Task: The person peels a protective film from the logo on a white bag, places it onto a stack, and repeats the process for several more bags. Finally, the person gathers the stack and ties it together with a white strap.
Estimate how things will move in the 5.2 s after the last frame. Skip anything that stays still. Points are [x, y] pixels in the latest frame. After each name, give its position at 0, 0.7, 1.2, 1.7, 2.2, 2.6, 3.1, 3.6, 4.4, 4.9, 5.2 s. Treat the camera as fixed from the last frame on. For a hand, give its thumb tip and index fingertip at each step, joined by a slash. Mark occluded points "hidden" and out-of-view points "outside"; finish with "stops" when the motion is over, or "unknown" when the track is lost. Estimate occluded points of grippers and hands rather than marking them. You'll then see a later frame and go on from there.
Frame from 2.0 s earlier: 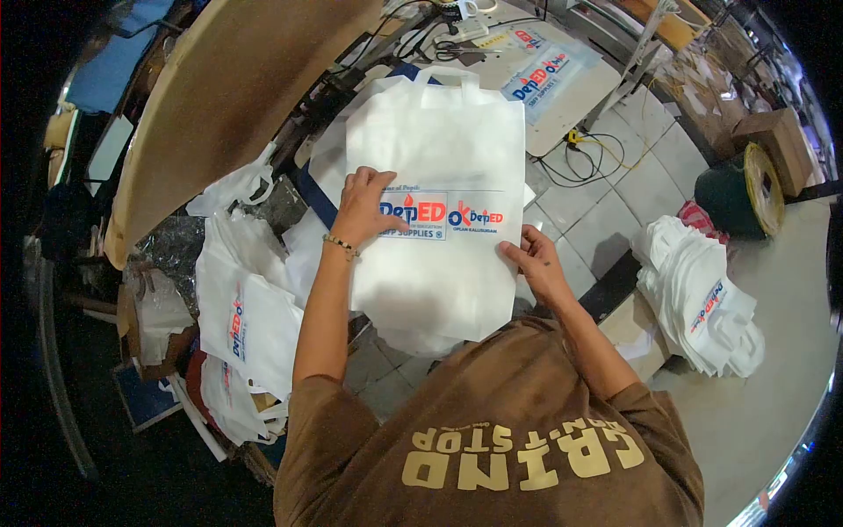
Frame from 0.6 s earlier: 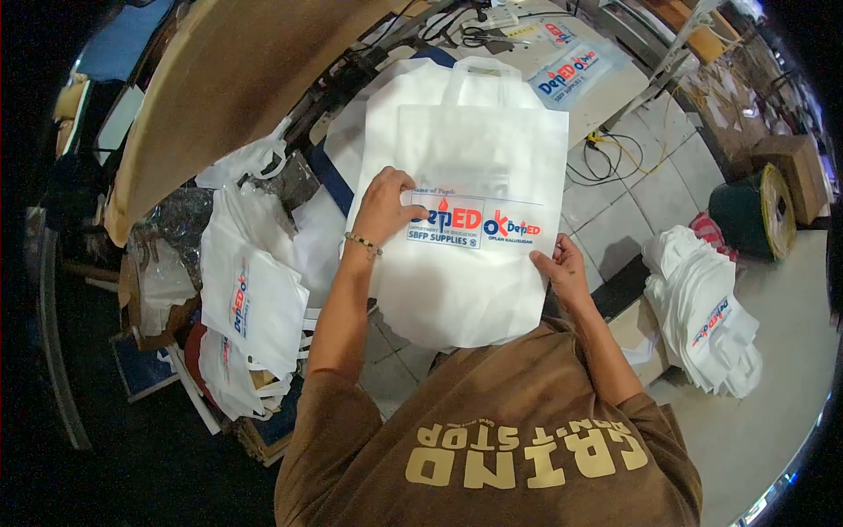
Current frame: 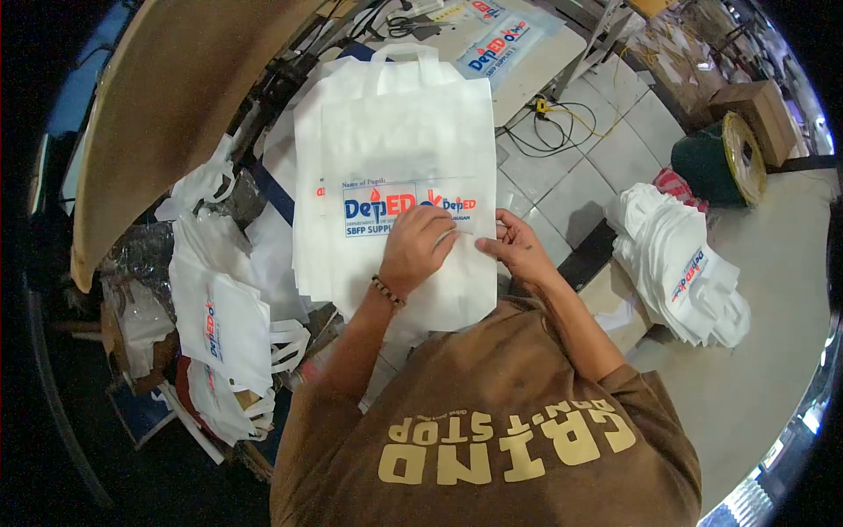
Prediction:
white tote bag with logo: [411, 199] [414, 209] [409, 206] [408, 203] [407, 201] [612, 173] [700, 274] [683, 272] stops
translucent film sheet: [408, 208] [416, 202] [403, 186] [386, 166] [264, 139] [246, 289] [291, 332] [360, 386] hidden hidden hidden
left hand: [455, 234]/[450, 224] [413, 189]/[408, 191] [385, 156]/[380, 156] [349, 126]/[346, 127] [252, 154]/[248, 151] [202, 278]/[201, 265] [196, 301]/[181, 264] [322, 382]/[318, 374] [420, 213]/[411, 186] [430, 219]/[422, 199] [428, 215]/[423, 204]
right hand: [479, 239]/[475, 216] [476, 239]/[478, 212] [476, 241]/[478, 213] [474, 238]/[479, 209] [467, 195]/[483, 178] [680, 211]/[686, 209] [697, 313]/[691, 323] [668, 303]/[651, 320] [443, 220]/[451, 187] [449, 224]/[453, 189] [447, 226]/[451, 188]

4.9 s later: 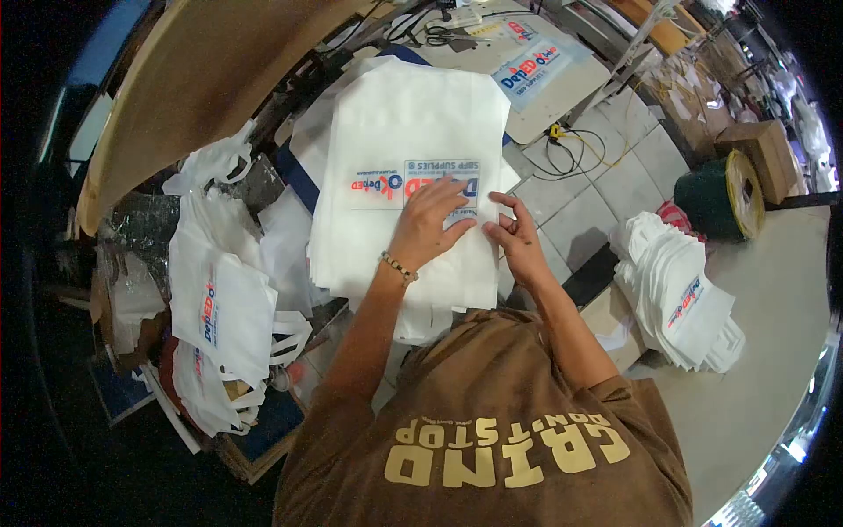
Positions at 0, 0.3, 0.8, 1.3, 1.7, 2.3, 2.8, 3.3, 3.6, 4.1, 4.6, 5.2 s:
white tote bag with logo: [412, 186] [413, 185] [416, 187] [416, 188] [415, 185] [415, 185] [414, 181] [412, 174] [432, 173] [705, 292] [695, 309] [692, 302]
translucent film sheet: [411, 187] [413, 187] [430, 187] [431, 186] [420, 182] [395, 174] [381, 163] [327, 162] [269, 189] [263, 286] hidden hidden
left hand: [469, 219]/[464, 199] [469, 214]/[465, 204] [447, 180]/[441, 181] [430, 157]/[425, 159] [417, 144]/[413, 145] [397, 126]/[391, 128] [384, 112]/[378, 114] [313, 108]/[308, 109] [237, 189]/[235, 184] [228, 260]/[226, 251] [320, 386]/[310, 385] [377, 408]/[367, 413]
right hand: [486, 225]/[491, 194] [484, 227]/[490, 193] [483, 232]/[483, 198] [484, 233]/[482, 200] [484, 233]/[483, 201] [484, 232]/[484, 199] [485, 233]/[484, 201] [485, 231]/[483, 201] [488, 214]/[488, 188] [739, 298]/[734, 285] [718, 293]/[721, 290] [668, 279]/[679, 277]

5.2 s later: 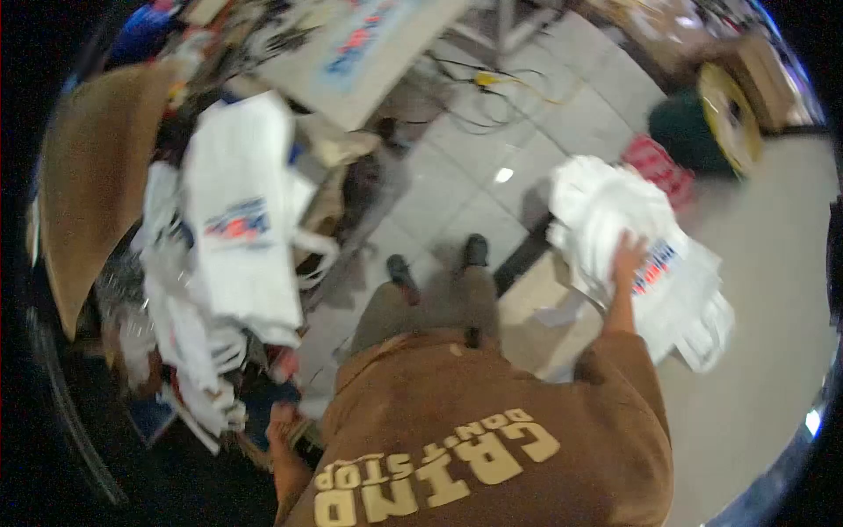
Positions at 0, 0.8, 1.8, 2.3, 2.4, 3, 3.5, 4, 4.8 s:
white tote bag with logo: [649, 267] [587, 291] stops
translucent film sheet: [237, 224] [237, 224] [237, 224] [237, 224] [237, 224] [240, 225] [258, 221] [259, 213] [231, 196]
left hand: [294, 401]/[292, 405] [260, 253]/[250, 231] [263, 249]/[259, 235] [262, 251]/[258, 237] [261, 251]/[257, 238] [255, 243]/[253, 239] [246, 224]/[246, 220] [229, 201]/[230, 202] [194, 166]/[193, 167]
right hand: [620, 234]/[638, 230] [274, 263]/[282, 224] [276, 254]/[285, 219] stops

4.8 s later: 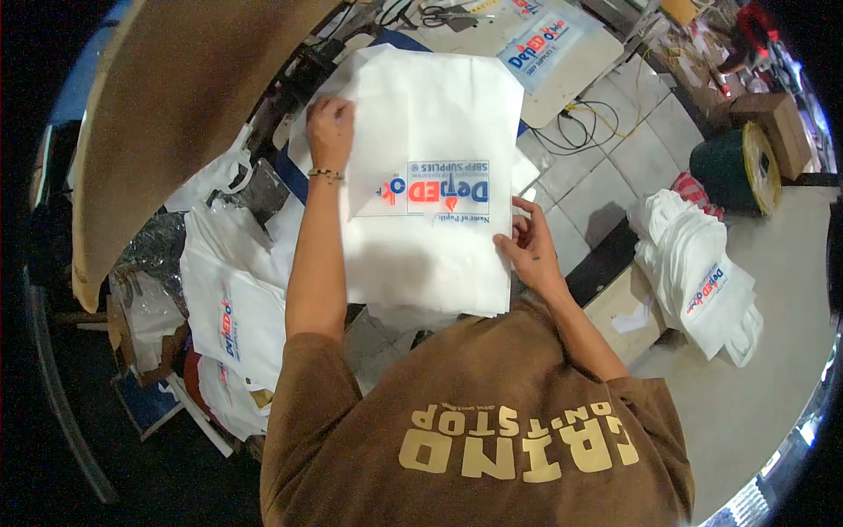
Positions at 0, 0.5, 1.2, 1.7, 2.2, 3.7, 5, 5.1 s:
white tote bag with logo: [428, 187] [428, 180] [693, 289] [702, 287] [693, 282] stops
translucent film sheet: [366, 158] [268, 184] hidden hidden hidden hidden hidden hidden
left hand: [351, 103]/[347, 105] [227, 205]/[226, 204] [330, 297]/[330, 298] [405, 326]/[400, 328] [412, 308]/[406, 309] [334, 184]/[327, 171] [389, 248]/[388, 249] [389, 247]/[388, 248]
right hand: [495, 235]/[510, 198] [502, 216]/[514, 213] [738, 287]/[737, 279] [733, 271]/[740, 261] [688, 265]/[697, 272] [457, 244]/[477, 223] [456, 241]/[472, 225] [456, 240]/[471, 225]

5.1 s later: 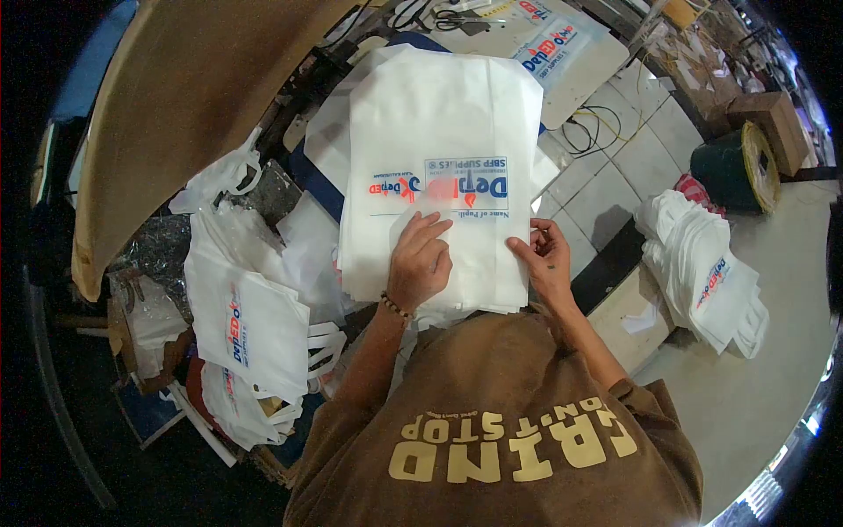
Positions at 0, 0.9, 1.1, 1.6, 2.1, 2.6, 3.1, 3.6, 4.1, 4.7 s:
white tote bag with logo: [441, 186] [442, 186] [441, 184] [389, 209] [231, 309] [238, 313] stops
white tote bag with logo: hidden hidden hidden [487, 145] [487, 145] [446, 191] [449, 187] stops
translucent film sheet: [444, 196] [439, 188] [437, 189] [385, 213] [230, 310] stops
left hand: [441, 244]/[441, 245] [375, 181]/[349, 171] [361, 174]/[347, 180] [309, 231]/[305, 241] [204, 364]/[197, 372] [402, 185]/[386, 146] [407, 200]/[400, 157] [392, 179]/[389, 170] [415, 207]/[416, 204] [447, 243]/[451, 238]
right hand: [511, 236]/[522, 221] [517, 222]/[527, 211] [511, 215]/[519, 212] [475, 222]/[480, 216] [496, 217]/[524, 176] [524, 211]/[539, 190] [529, 211]/[539, 193] stops

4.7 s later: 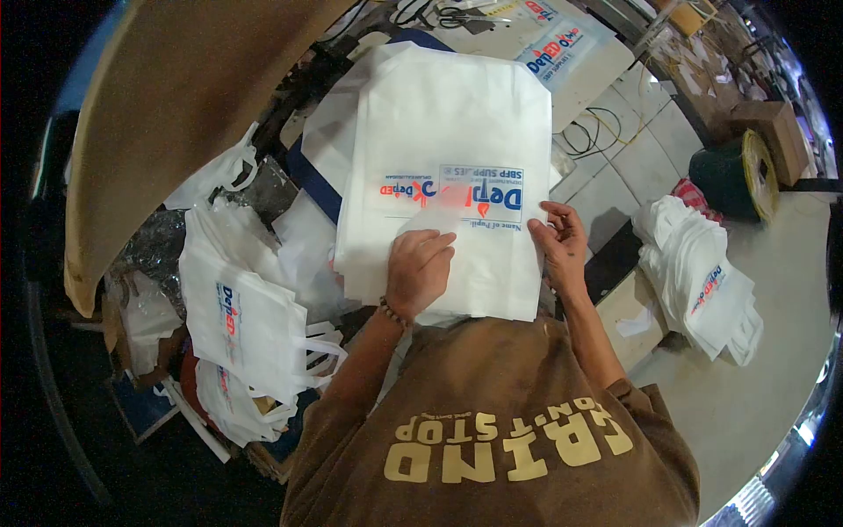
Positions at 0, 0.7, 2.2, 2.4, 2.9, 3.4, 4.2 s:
white tote bag with logo: [450, 191] [457, 191] [491, 206] [500, 206] [724, 263] [766, 289] [723, 283]
translucent film sheet: [445, 211] [477, 236] [491, 306] [483, 309] [567, 332] hidden hidden
left hand: [447, 250]/[451, 245] [467, 290]/[470, 290] [456, 219]/[448, 184] [445, 205]/[437, 174] [596, 144]/[572, 121] [718, 278]/[711, 277] [654, 295]/[645, 294]
right hand: [533, 220]/[542, 202] [534, 220]/[542, 202] [545, 216]/[556, 193] [543, 204]/[550, 189] [708, 261]/[708, 247] [776, 281]/[786, 274] [689, 293]/[704, 287]

